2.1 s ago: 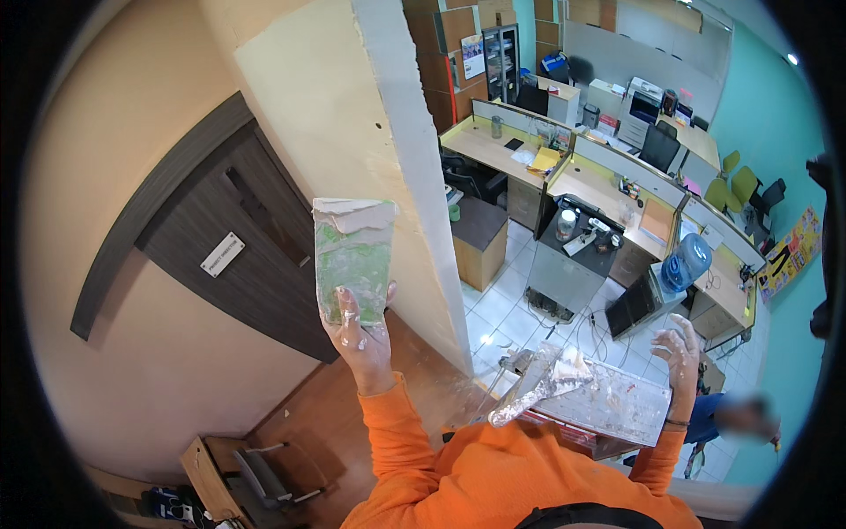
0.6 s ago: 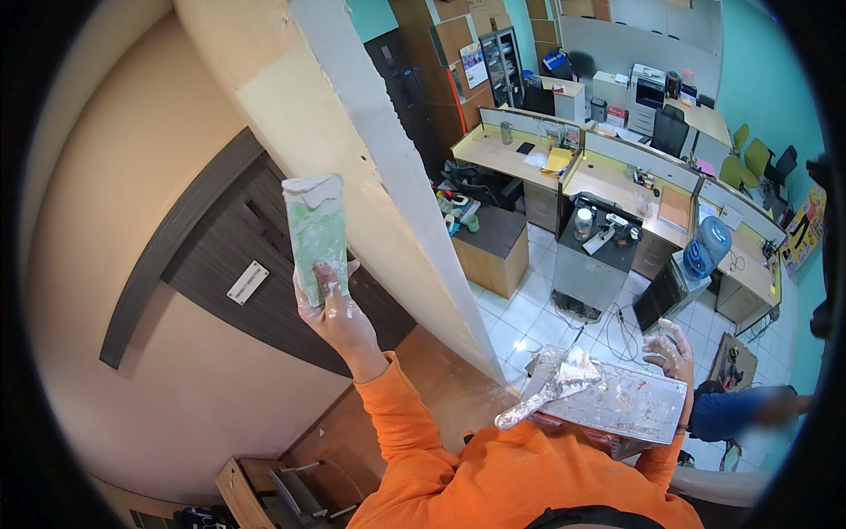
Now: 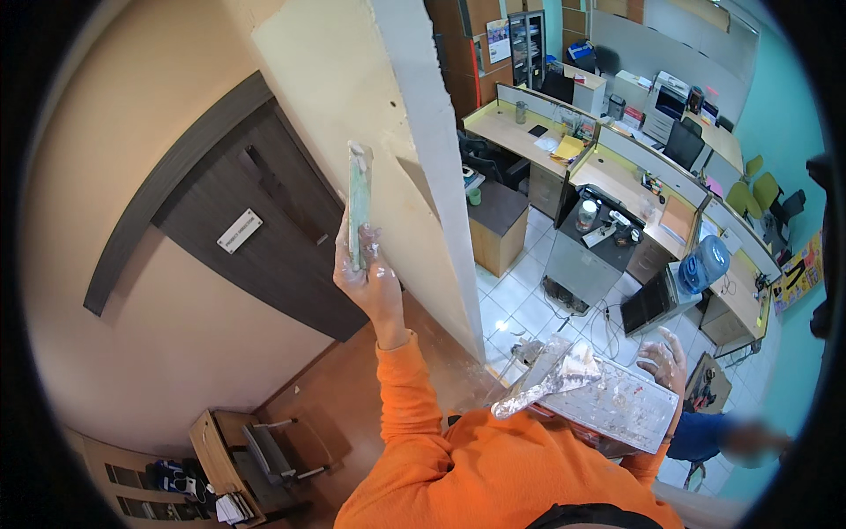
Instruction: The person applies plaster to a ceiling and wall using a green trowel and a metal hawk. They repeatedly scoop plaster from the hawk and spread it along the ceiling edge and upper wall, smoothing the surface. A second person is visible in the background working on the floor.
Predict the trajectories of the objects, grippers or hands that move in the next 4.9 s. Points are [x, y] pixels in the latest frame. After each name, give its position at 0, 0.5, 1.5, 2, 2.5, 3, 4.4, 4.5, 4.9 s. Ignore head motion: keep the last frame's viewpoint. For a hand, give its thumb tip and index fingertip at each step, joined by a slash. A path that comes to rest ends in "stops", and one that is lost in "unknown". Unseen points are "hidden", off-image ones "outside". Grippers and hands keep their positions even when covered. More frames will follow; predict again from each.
green plastic plaster scraper: [358, 205] [412, 193] [368, 194] [338, 257] [357, 262] [388, 199] [420, 227] [406, 210] [416, 214]
left hand: [370, 231]/[351, 206] [425, 240]/[411, 200] [371, 223]/[361, 198] [317, 282]/[334, 264] [372, 271]/[356, 245] [399, 230]/[379, 191] [462, 257]/[409, 208] [451, 244]/[395, 193] [451, 255]/[410, 198]

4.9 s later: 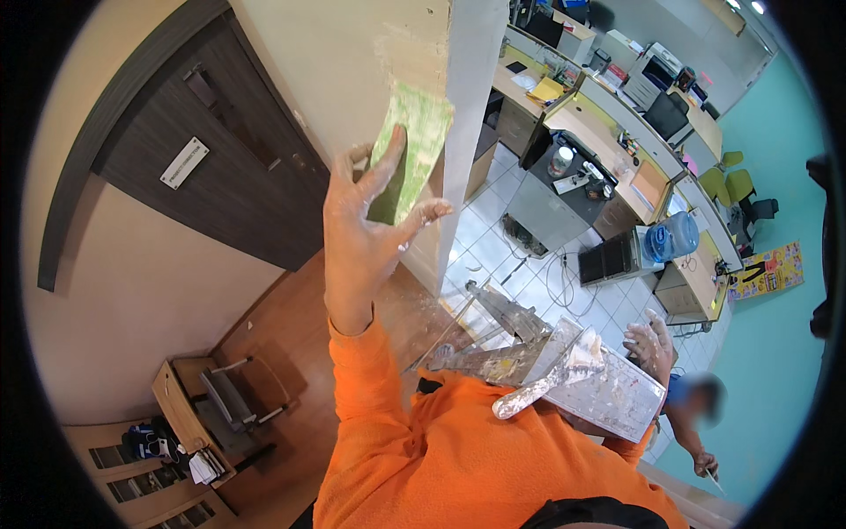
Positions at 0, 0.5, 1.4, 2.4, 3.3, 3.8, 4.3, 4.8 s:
green plastic plaster scraper: [410, 153] [386, 132] [423, 88] [385, 181] [366, 26] [401, 112] [355, 45] [366, 45]
left hand: [455, 214]/[403, 131] [443, 194]/[376, 111] [476, 168]/[401, 78] [419, 229]/[381, 161] [423, 103]/[351, 10] [437, 185]/[390, 97] [427, 111]/[347, 22] [449, 109]/[366, 7]

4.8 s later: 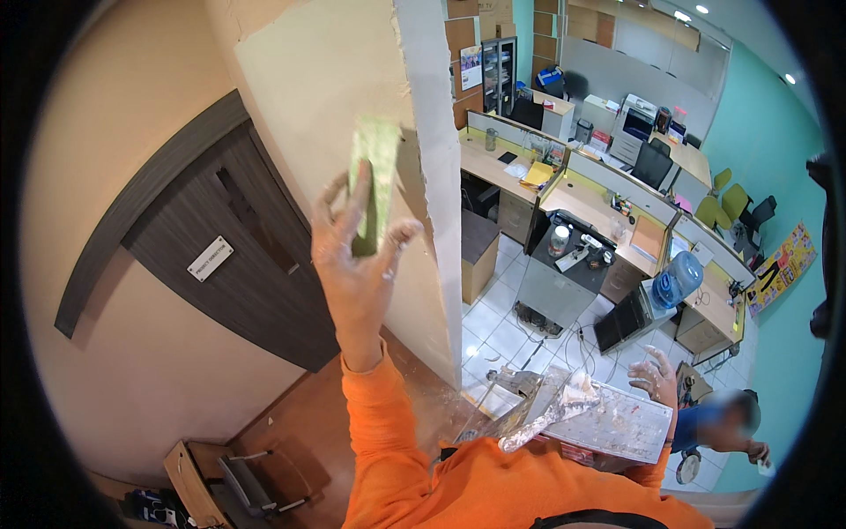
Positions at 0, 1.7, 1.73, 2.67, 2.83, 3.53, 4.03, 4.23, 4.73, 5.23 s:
green plastic plaster scraper: [373, 183] [371, 135] [375, 149] [347, 63] [351, 50] [299, 77] [359, 65] [373, 134] [360, 59] [317, 51]
left hand: [428, 220]/[370, 157] [416, 176]/[367, 111] [419, 194]/[370, 129] [363, 114]/[333, 41] [353, 101]/[357, 31] [299, 119]/[315, 60] [375, 96]/[350, 60] [396, 166]/[369, 123] [379, 111]/[366, 40] [331, 84]/[310, 37]

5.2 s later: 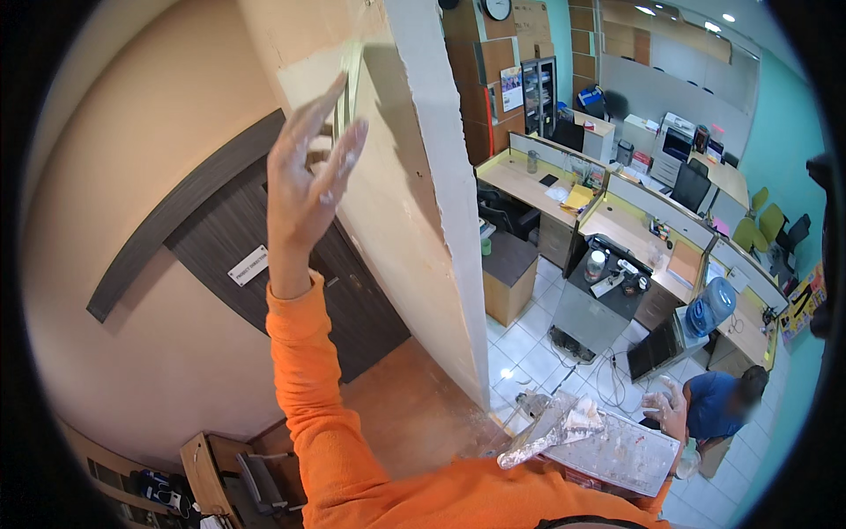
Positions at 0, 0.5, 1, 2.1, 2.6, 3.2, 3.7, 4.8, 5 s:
green plastic plaster scraper: [346, 99] [401, 173] [351, 93] [382, 138] [331, 58] [302, 86] [265, 129] outside outside
left hand: [360, 130]/[340, 85] [425, 209]/[404, 160] [363, 137]/[343, 71] [399, 170]/[379, 123] [355, 89]/[327, 52] [283, 89]/[304, 53] [226, 168]/[263, 112] outside [157, 16]/[148, 10]

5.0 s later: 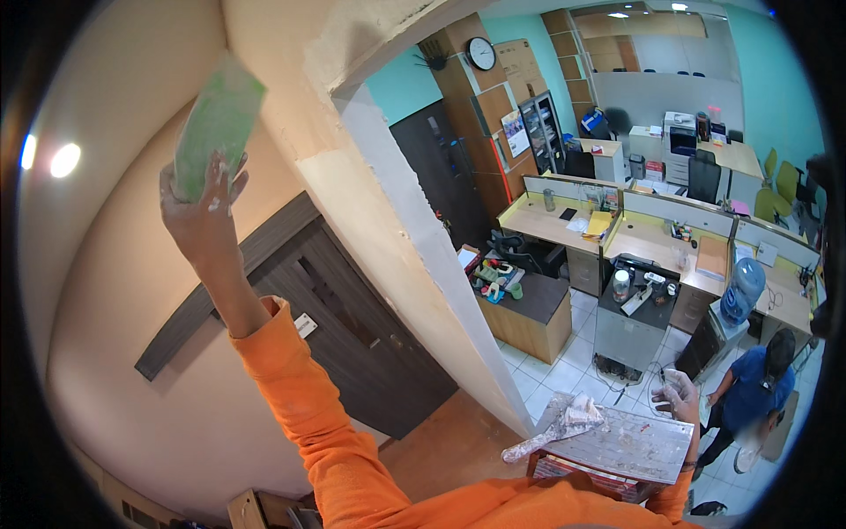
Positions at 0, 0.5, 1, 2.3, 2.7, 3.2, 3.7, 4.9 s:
green plastic plaster scraper: [217, 128] [285, 246] [252, 213] [288, 83] [290, 88] [299, 96] hidden [455, 228]
left hand: [212, 152]/[199, 141] [245, 267]/[274, 224] [234, 234]/[236, 187] [277, 105]/[308, 80] [276, 108]/[309, 82] [293, 119]/[317, 83] unknown
right hand: [667, 387]/[668, 372] [666, 386]/[665, 373] [673, 388]/[675, 375] [672, 401]/[674, 390] [673, 401]/[675, 389] [674, 398]/[674, 387] [674, 397]/[675, 386] [627, 302]/[614, 247]

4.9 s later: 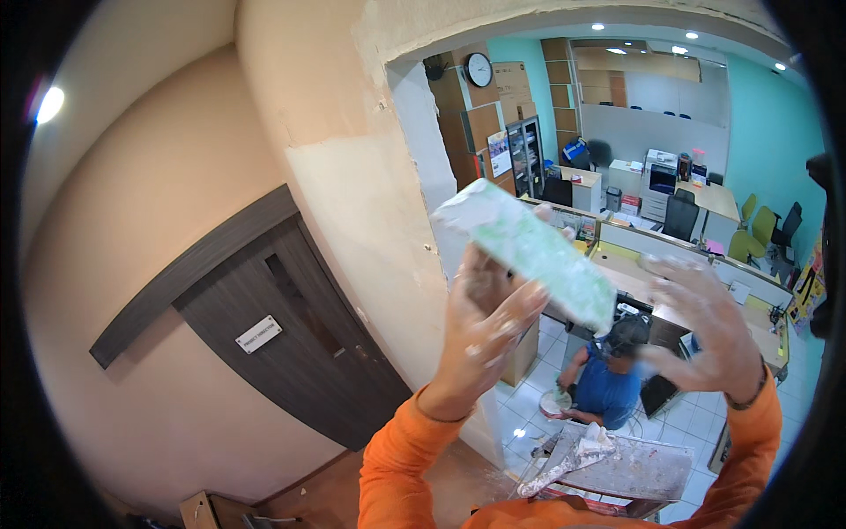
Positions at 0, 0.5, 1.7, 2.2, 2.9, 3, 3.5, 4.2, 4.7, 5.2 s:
green plastic plaster scraper: [526, 254] [522, 134] [428, 127] [488, 139] [456, 105] [451, 102] [434, 101] [485, 143] [442, 135] [435, 126]
left hand: [539, 286]/[508, 206] [512, 186]/[476, 163] [400, 137]/[381, 141] [484, 189]/[461, 147] [456, 169]/[432, 125] [456, 161]/[430, 115] [433, 153]/[411, 110] [496, 227]/[454, 163] [447, 185]/[398, 136] [441, 164]/[397, 122]
right hand: [665, 338]/[665, 286] [556, 165]/[548, 140] [425, 190]/[444, 98] [513, 213]/[505, 146] [477, 144]/[484, 92] [471, 143]/[476, 88] [457, 140]/[455, 84] [499, 177]/[498, 140] [480, 139]/[453, 132] [469, 121]/[446, 120]

